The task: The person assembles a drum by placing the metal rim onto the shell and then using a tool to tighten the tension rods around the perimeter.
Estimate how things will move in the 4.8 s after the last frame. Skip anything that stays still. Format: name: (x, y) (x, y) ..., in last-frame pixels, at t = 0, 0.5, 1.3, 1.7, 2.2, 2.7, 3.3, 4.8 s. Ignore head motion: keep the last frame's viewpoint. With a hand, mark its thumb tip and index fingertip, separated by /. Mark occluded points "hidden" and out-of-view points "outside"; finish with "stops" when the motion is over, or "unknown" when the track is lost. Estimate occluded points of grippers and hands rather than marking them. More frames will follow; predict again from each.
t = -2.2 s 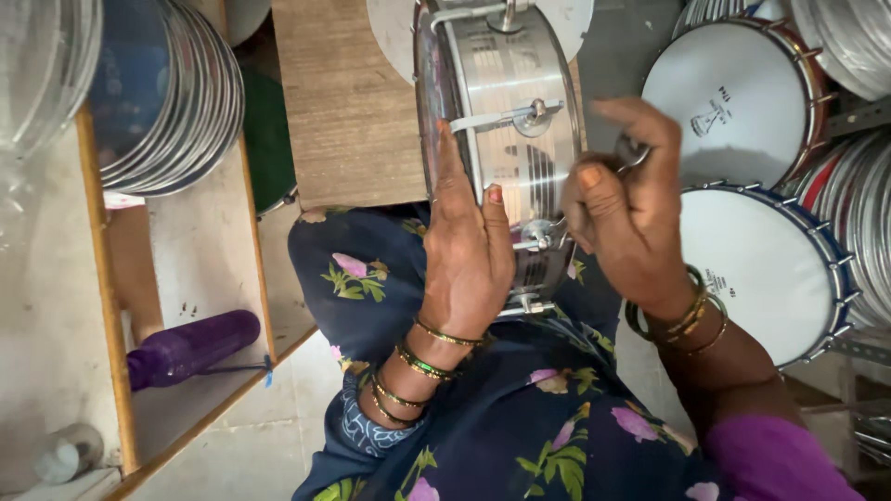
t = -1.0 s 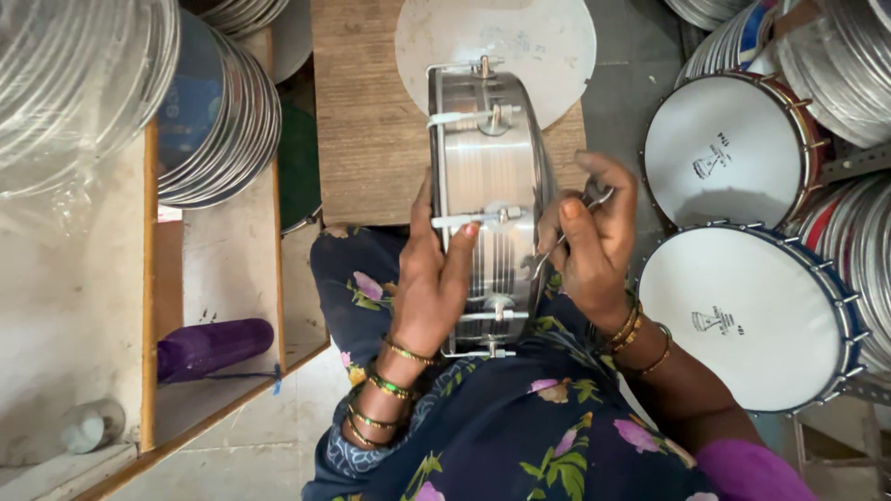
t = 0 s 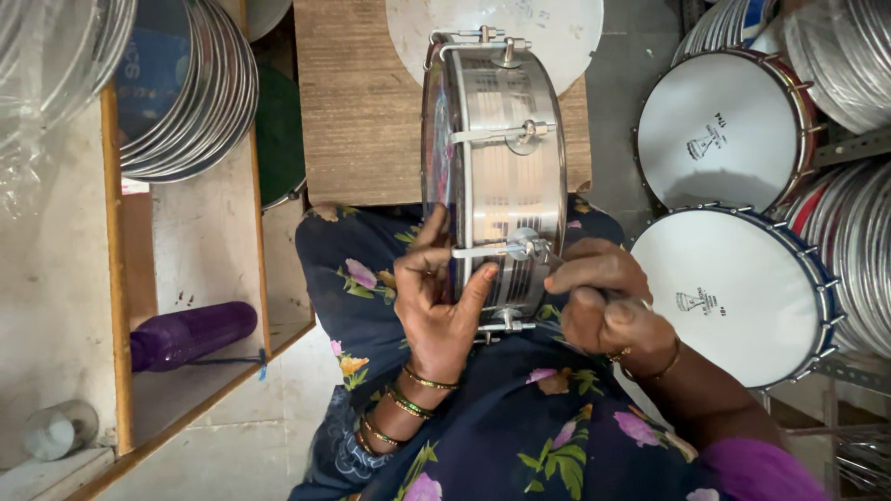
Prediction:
steel wrench: (585, 278) (608, 271) (613, 270) (642, 255) (603, 218) (590, 280) (585, 192) (631, 282)
left hand: (490, 268)/(446, 253) (465, 255)/(455, 241) (487, 272)/(458, 242) (489, 266)/(457, 241) (487, 263)/(451, 215) (486, 264)/(454, 237) (484, 263)/(456, 239) (493, 269)/(455, 219)
right hand: (586, 282)/(617, 301) (611, 274)/(656, 268) (619, 276)/(662, 268) (648, 246)/(735, 219) (606, 204)/(641, 155) (588, 285)/(630, 296) (591, 163)/(600, 106) (624, 284)/(685, 283)

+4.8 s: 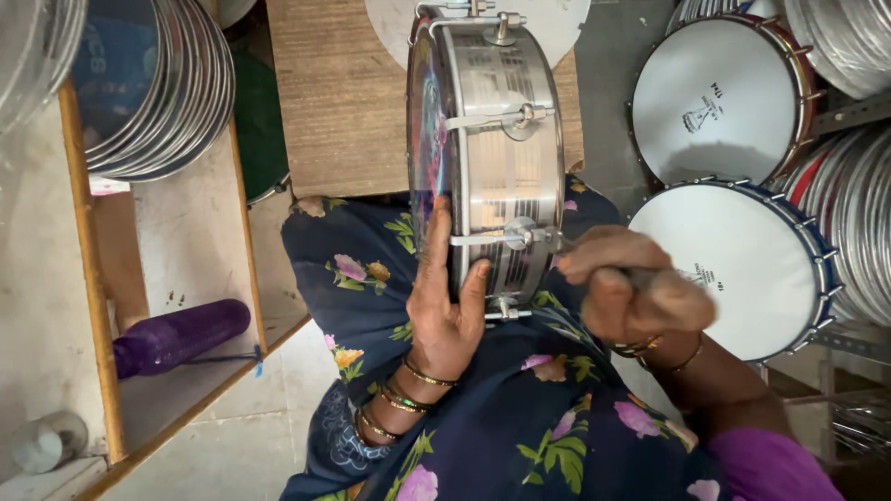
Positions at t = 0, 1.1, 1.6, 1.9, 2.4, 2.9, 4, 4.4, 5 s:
steel wrench: (620, 273) (585, 204) (599, 269) (581, 196) (587, 264) (599, 196) (593, 265) (562, 173) (608, 215)
left hand: (480, 260)/(438, 210) (475, 261)/(435, 209) (477, 265)/(444, 212) (476, 263)/(444, 210) (478, 265)/(467, 217) (477, 261)/(460, 212) (473, 261)/(453, 212) (479, 264)/(438, 209) (480, 265)/(440, 209)
right hand: (614, 273)/(675, 274) (578, 188)/(601, 140) (581, 271)/(629, 265) (574, 170)/(589, 118) (595, 260)/(642, 253) (600, 164)/(609, 121) (596, 257)/(614, 253) (557, 137)/(546, 116) (598, 192)/(617, 165)

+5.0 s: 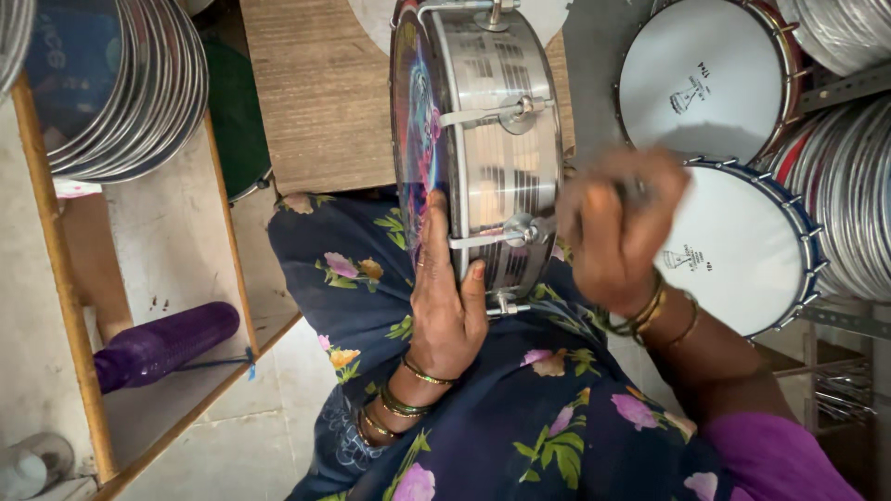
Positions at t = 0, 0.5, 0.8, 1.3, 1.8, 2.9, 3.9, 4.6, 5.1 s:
silver metal drum with tension rods: (476, 153) (477, 155) (477, 156) (466, 159) (454, 160) (455, 164) (460, 165) stops
steel wrench: (601, 206) (624, 251) (594, 221) (608, 245) (542, 171) (579, 207) (565, 273) (623, 203) (539, 170)
left hand: (473, 261)/(429, 206) (470, 263)/(426, 208) (475, 263)/(431, 208) (448, 264)/(405, 216) (444, 265)/(433, 221) (440, 270)/(423, 225) (455, 268)/(442, 224) (461, 261)/(447, 216) (460, 269)/(439, 223)
right hand: (590, 183)/(608, 155) (629, 229)/(663, 219) (592, 201)/(599, 181) (610, 260)/(619, 230) (532, 137)/(526, 103) (579, 171)/(592, 125) (565, 267)/(568, 263) (625, 187)/(648, 146) (523, 140)/(509, 100)

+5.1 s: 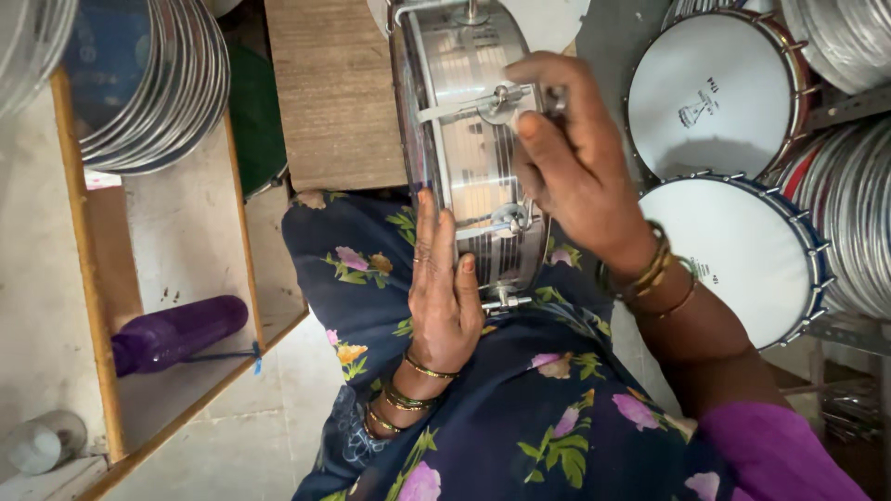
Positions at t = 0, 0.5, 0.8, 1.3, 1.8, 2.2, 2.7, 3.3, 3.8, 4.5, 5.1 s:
silver metal drum with tension rods: (471, 147) (464, 142) (458, 144) (444, 154) (431, 155) (432, 165) (419, 191) (420, 189) (420, 182) (419, 169) (392, 166)
steel wrench: (542, 153) (559, 246) (548, 177) (570, 223) (526, 205) (496, 167) (478, 180) (487, 188) (487, 163) (511, 123) (529, 124)
left hand: (462, 253)/(443, 205) (451, 252)/(413, 204) (451, 249)/(410, 200) (427, 253)/(380, 207) (426, 256)/(377, 211) (420, 254)/(359, 210) (386, 183)/(306, 147) (381, 208)/(315, 171) (396, 200)/(333, 162) (416, 157)/(349, 104) (414, 126)/(341, 63)
right hand: (526, 123)/(514, 85) (544, 254)/(533, 247) (541, 161)/(542, 122) (560, 202)/(609, 142) (525, 190)/(546, 146) (477, 141)/(488, 76) (448, 174)/(452, 106) (459, 191)/(449, 129) (463, 156)/(448, 89) (505, 103)/(514, 53) (542, 44)/(561, 12)

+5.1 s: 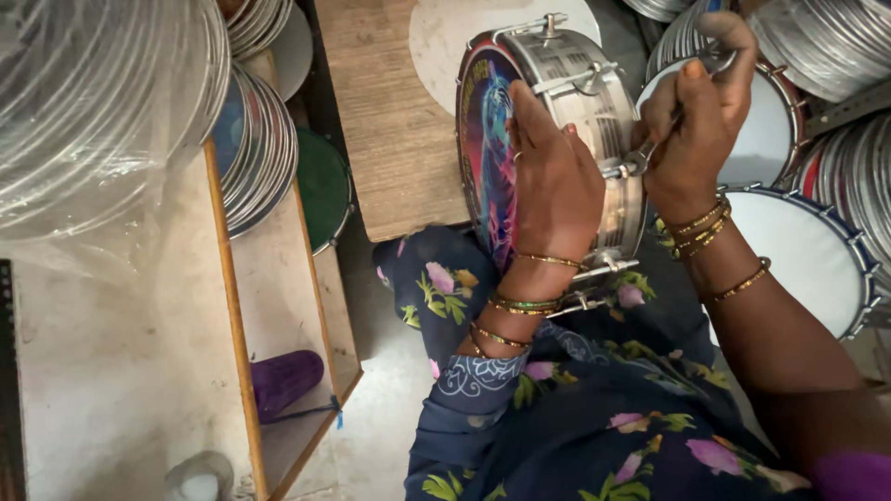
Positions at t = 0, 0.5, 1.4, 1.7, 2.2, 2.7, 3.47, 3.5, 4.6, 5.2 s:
silver metal drum with tension rods: (551, 164) (565, 168) (577, 153) (580, 152) (576, 156) (582, 144) (586, 150) (586, 147) (589, 152) (584, 161)
steel wrench: (675, 114) (670, 110) (684, 191) (674, 217) (694, 169) (677, 231) (732, 186) (734, 186) (715, 193) (667, 218)
left hand: (571, 129)/(513, 85) (558, 130)/(503, 88) (566, 167)/(517, 129) (577, 178)/(531, 136) (573, 182)/(527, 141) (590, 193)/(545, 149) (583, 199)/(537, 155) (582, 199)/(536, 155) (586, 197)/(539, 157) (589, 232)/(541, 191)
right hand: (694, 48)/(700, 26) (691, 59)/outside (677, 184)/(715, 158) (665, 227)/(692, 213) (682, 159)/(695, 115) (682, 234)/(696, 242) (693, 180)/(708, 141) (701, 185)/(722, 147) (708, 188)/(724, 147) (664, 215)/(670, 180)

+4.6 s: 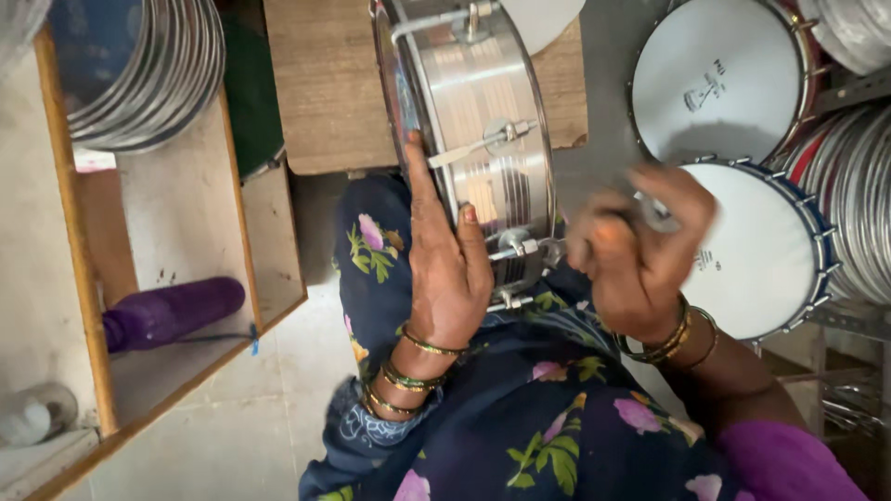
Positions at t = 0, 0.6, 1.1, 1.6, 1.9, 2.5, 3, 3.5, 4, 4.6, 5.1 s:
silver metal drum with tension rods: (472, 145) (468, 154) (456, 147) (456, 149) (460, 155) (460, 156) (455, 153) (458, 158) (460, 160) (456, 155) (461, 152)
steel wrench: (607, 231) (558, 244) (661, 196) (563, 152) (533, 92) (500, 96) (553, 170) (567, 95) (516, 99) (545, 155) (600, 112)
left hand: (461, 205)/(405, 144) (463, 246)/(404, 189) (449, 243)/(391, 192) (461, 250)/(404, 194) (458, 249)/(404, 193) (459, 250)/(402, 193) (456, 252)/(398, 195) (455, 246)/(400, 189) stops
right hand: (604, 220)/(629, 172) (558, 238)/(570, 197) (672, 203)/(755, 150) (558, 131)/(595, 71) (529, 44)/outside (477, 62)/outside (535, 175)/(561, 122) (559, 74)/outside (490, 71)/outside (522, 151)/(529, 102) (578, 106)/(610, 24)

